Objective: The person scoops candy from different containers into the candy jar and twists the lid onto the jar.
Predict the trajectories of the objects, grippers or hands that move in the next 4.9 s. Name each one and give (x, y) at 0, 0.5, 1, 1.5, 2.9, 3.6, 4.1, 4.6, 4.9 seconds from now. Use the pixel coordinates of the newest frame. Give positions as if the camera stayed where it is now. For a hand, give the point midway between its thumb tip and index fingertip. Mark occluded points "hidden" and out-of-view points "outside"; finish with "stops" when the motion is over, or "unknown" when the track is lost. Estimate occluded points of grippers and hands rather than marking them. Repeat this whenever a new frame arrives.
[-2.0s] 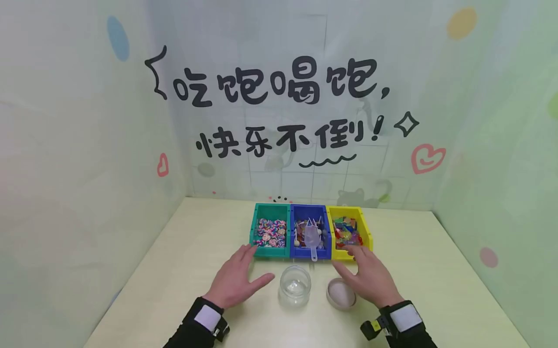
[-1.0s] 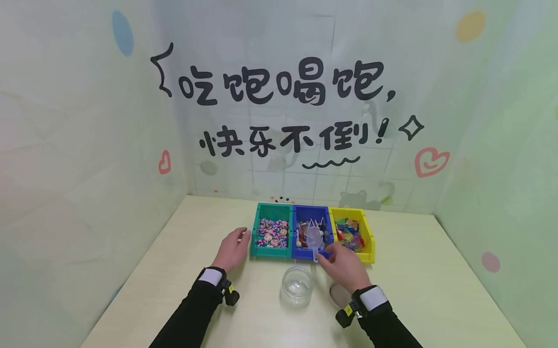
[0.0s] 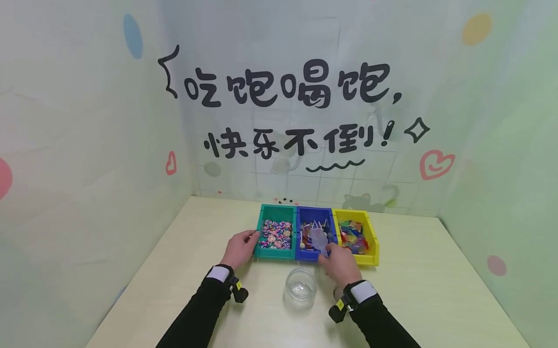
translucent plastic scoop: (319, 240) (322, 229) (289, 230) (285, 240) (277, 236) (276, 235) (279, 227) stops
right hand: (318, 251) (323, 234) (298, 229) (288, 236) (284, 238) (283, 235) (284, 232) (283, 225) (287, 227)

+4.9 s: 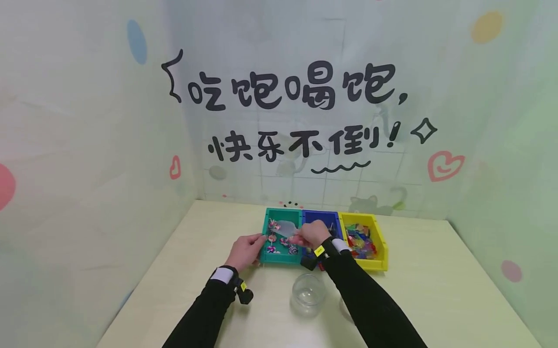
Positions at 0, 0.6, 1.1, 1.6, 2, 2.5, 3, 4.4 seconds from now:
translucent plastic scoop: (285, 229) (295, 226) (308, 230) (314, 232) (320, 239) (325, 252) (331, 272) (332, 269)
scoopful of swirl lollipops: (274, 225) (281, 222) (293, 224) (298, 228) (303, 236) (308, 249) (313, 275) (301, 293)
left hand: (263, 234) (263, 234) (261, 233) (260, 233) (283, 262) (297, 278) (302, 284) (302, 283)
right hand: (292, 230) (305, 233) (317, 235) (326, 238) (334, 244) (341, 255) (347, 269) (345, 261)

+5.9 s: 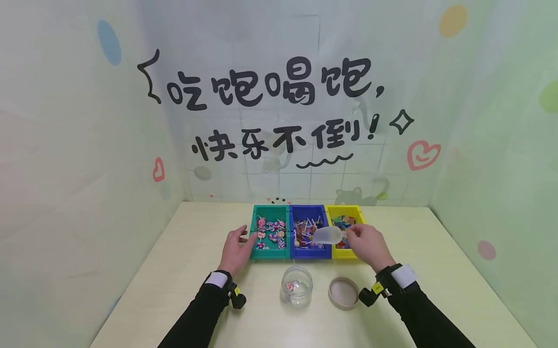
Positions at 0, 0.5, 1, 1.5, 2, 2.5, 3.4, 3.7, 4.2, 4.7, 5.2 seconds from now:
translucent plastic scoop: (329, 235) (320, 231) (314, 238) (315, 241) (310, 239) (308, 228) (306, 226) (309, 226) (315, 223) (317, 223) (320, 226)
scoopful of round lollipops: hidden hidden hidden hidden hidden hidden (302, 218) (305, 217) (311, 216) (320, 227) (324, 229)
right hand: (340, 231) (322, 228) (314, 234) (319, 231) (311, 240) (306, 226) (311, 230) (315, 231) (322, 231) (328, 233) (334, 232)

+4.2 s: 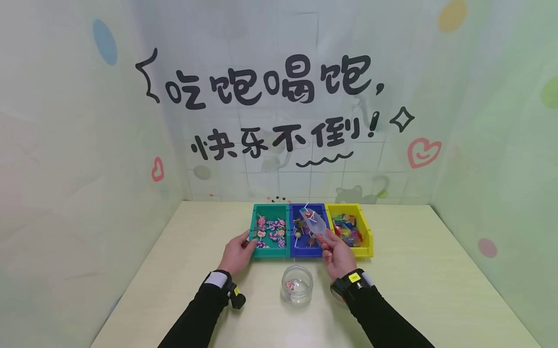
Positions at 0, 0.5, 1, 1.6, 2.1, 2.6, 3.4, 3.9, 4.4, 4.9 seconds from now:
translucent plastic scoop: (315, 222) (317, 222) (320, 225) (320, 240) (324, 252) (326, 260) (322, 266) stops
scoopful of round lollipops: (310, 215) (320, 226) (324, 228) (319, 240) (321, 252) (323, 261) (312, 272) (297, 283) stops
left hand: (251, 232) (248, 228) (254, 233) (278, 257) (289, 272) (292, 277) (293, 280) (293, 279) (293, 279) (291, 274)
right hand: (322, 230) (328, 232) (334, 231) (343, 241) (345, 247) (347, 250) (337, 252) (335, 250) (334, 252) (337, 255)

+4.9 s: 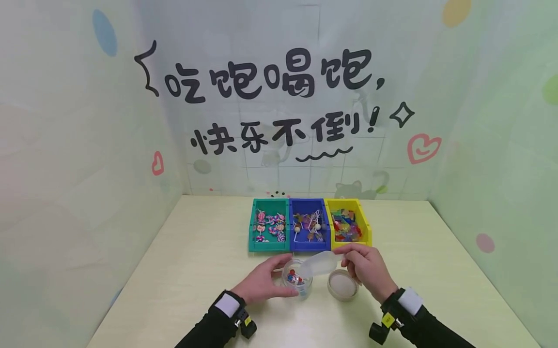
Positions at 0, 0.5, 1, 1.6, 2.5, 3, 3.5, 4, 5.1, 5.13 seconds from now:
translucent plastic scoop: (322, 263) (327, 260) (339, 248) (358, 231) (359, 235) (354, 234) (345, 227) (345, 223) (351, 221) (351, 222)
left hand: (290, 268) (279, 247) (269, 229) (286, 224) (291, 224) (293, 224) (292, 225) (292, 226) (289, 222) (288, 221)
right hand: (335, 249) (343, 246) (357, 239) (369, 227) (357, 223) (359, 228) (344, 226) (346, 226) (362, 228) (362, 228)

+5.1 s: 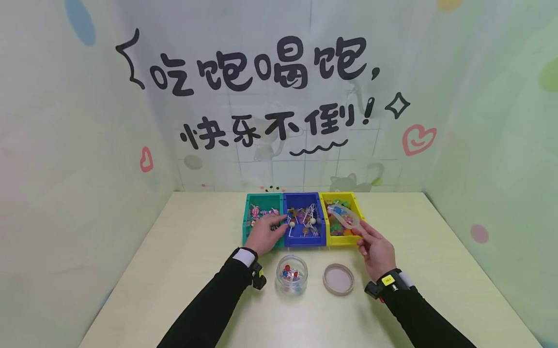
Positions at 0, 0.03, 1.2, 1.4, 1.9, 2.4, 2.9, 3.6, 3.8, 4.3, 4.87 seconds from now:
translucent plastic scoop: (346, 217) (346, 217) (339, 226) (336, 229) (323, 244) (318, 251) (317, 257) (314, 257) (313, 258) (314, 255) (341, 222)
scoopful of colorful translucent candies: (341, 213) (341, 213) (335, 223) (333, 227) (320, 244) (316, 252) (311, 261) (301, 270) (293, 275) stops
left hand: (284, 218) (283, 218) (280, 258) (283, 265) (284, 269) stops
right hand: (357, 223) (357, 223) (355, 226) (353, 228) (340, 237) (335, 239) (331, 245) (323, 251) (321, 253) (327, 249) (351, 222)

